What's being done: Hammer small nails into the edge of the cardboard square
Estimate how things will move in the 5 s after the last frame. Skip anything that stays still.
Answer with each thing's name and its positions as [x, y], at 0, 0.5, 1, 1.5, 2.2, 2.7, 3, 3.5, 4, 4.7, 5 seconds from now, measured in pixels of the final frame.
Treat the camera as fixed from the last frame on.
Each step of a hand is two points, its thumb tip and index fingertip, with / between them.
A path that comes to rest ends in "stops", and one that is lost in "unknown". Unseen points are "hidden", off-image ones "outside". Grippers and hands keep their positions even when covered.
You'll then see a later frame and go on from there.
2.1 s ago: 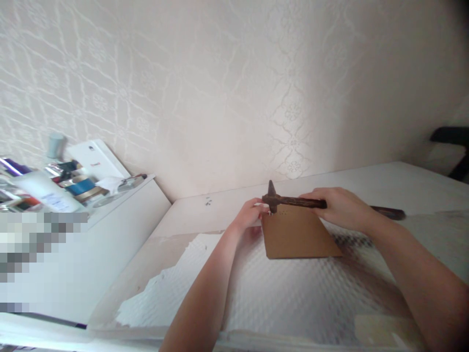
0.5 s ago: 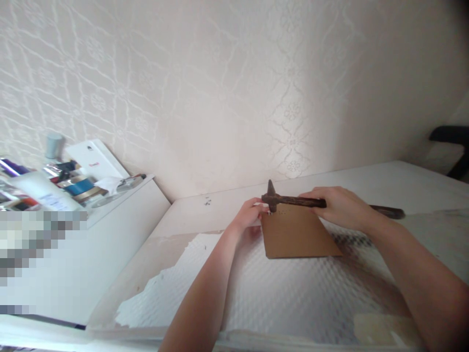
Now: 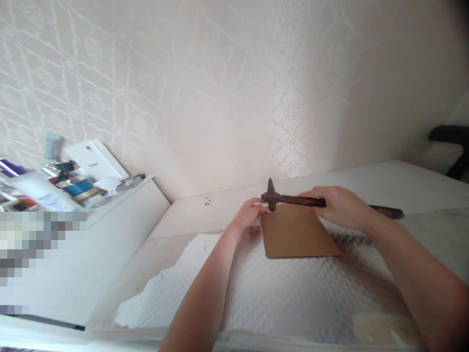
hammer with dark wooden handle: [320, 202] [321, 202] [335, 193] [343, 195] [343, 198] [344, 198] [343, 199] [346, 203] stops
left hand: [267, 210]/[268, 207] [267, 210]/[268, 205] [268, 210]/[270, 204] [271, 211]/[271, 205] [271, 211]/[271, 205] [271, 210]/[271, 206] [271, 210]/[271, 206] [268, 206]/[270, 206] [255, 201]/[258, 200] [204, 200]/[202, 198] [205, 200]/[205, 200]
right hand: [312, 208]/[295, 203] [310, 207]/[295, 201] [325, 194]/[329, 183] [335, 191]/[350, 183] [335, 196]/[346, 187] [336, 195]/[341, 191] [335, 195]/[339, 191] [322, 194]/[326, 186] [291, 206]/[291, 200] [291, 206]/[291, 204] [291, 206]/[291, 204]

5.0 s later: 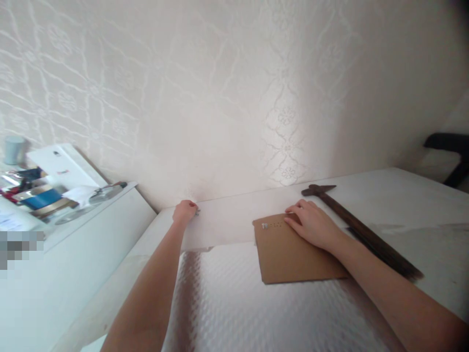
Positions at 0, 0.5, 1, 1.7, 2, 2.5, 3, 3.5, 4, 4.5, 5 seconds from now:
hammer with dark wooden handle: [347, 216] [347, 216] [347, 216] [347, 216] [347, 216] [347, 216] [349, 218] [342, 209] [327, 209] [325, 218] [324, 217]
small metal nail: [196, 209] [219, 197] [265, 216] [268, 221] [270, 222] stops
left hand: [196, 209]/[195, 208] [222, 196]/[223, 197] [267, 216]/[269, 213] [268, 218]/[272, 218] [269, 222]/[274, 221] [269, 222]/[273, 221] [268, 215]/[272, 223] [266, 209]/[270, 221] [261, 206]/[271, 219] [261, 205]/[271, 218] [265, 212]/[270, 217]
right hand: [288, 218]/[287, 214] [287, 217]/[286, 213] [286, 217]/[285, 211] [288, 217]/[287, 210] [288, 217]/[287, 211] [287, 218]/[286, 211] [326, 206]/[330, 198] [331, 206]/[335, 198] [319, 210]/[308, 201] [308, 220]/[303, 217] [311, 218]/[304, 213]

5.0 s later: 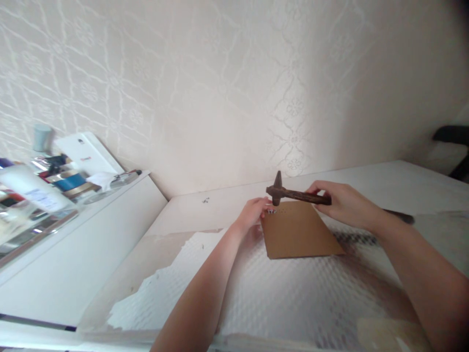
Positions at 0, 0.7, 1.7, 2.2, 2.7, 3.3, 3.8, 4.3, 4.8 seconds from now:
left hand: [271, 199]/[275, 204] [274, 208]/[275, 208] [268, 201]/[274, 208] stops

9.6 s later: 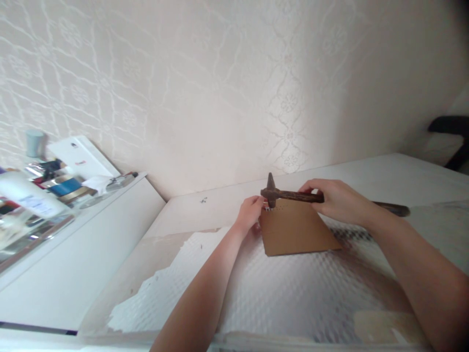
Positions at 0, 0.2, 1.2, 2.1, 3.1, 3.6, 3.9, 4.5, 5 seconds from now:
left hand: [265, 196]/[269, 205] [265, 196]/[269, 205] [265, 196]/[269, 204] [265, 195]/[269, 205] [264, 203]/[270, 204] stops

